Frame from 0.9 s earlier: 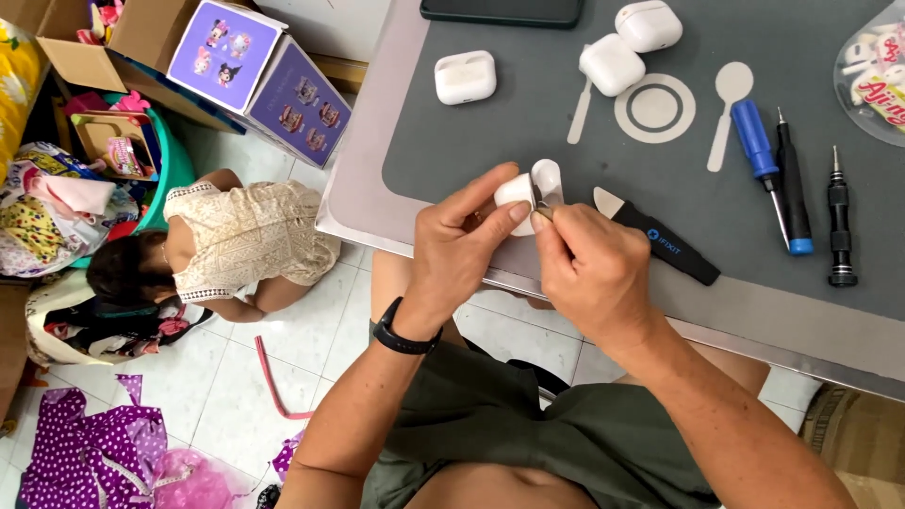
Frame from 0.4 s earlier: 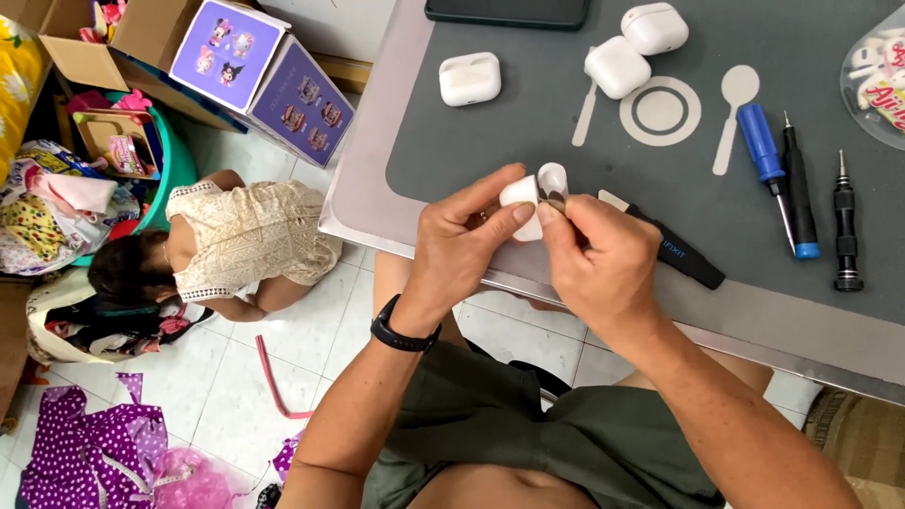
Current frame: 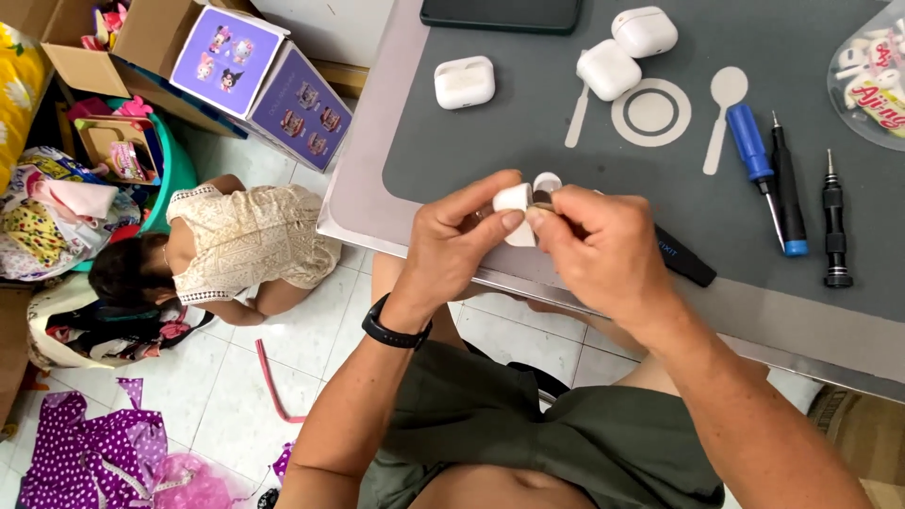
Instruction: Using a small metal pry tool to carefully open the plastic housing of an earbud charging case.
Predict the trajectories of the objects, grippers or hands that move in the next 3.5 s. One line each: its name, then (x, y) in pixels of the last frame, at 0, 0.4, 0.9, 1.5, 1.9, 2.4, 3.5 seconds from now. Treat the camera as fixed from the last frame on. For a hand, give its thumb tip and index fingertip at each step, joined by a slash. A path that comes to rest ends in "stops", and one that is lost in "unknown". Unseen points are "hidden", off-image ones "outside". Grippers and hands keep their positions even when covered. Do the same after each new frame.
open white earbud charging case: (522, 206) (527, 196) (524, 186) (516, 185) (516, 191) (516, 192) (507, 189)
small metal pry tool: (543, 202) (541, 203) (552, 196) (557, 216) (553, 216) (547, 218) (575, 220)
left hand: (518, 218)/(507, 172) (525, 214)/(512, 174) (514, 204)/(499, 158) (496, 194)/(488, 153) (495, 198)/(489, 157) (491, 200)/(486, 157) (508, 221)/(493, 155)
right hand: (540, 211)/(551, 244) (543, 201)/(549, 228) (551, 200)/(546, 231) (558, 221)/(558, 245) (552, 220)/(551, 249) (546, 226)/(548, 255) (578, 223)/(576, 248)

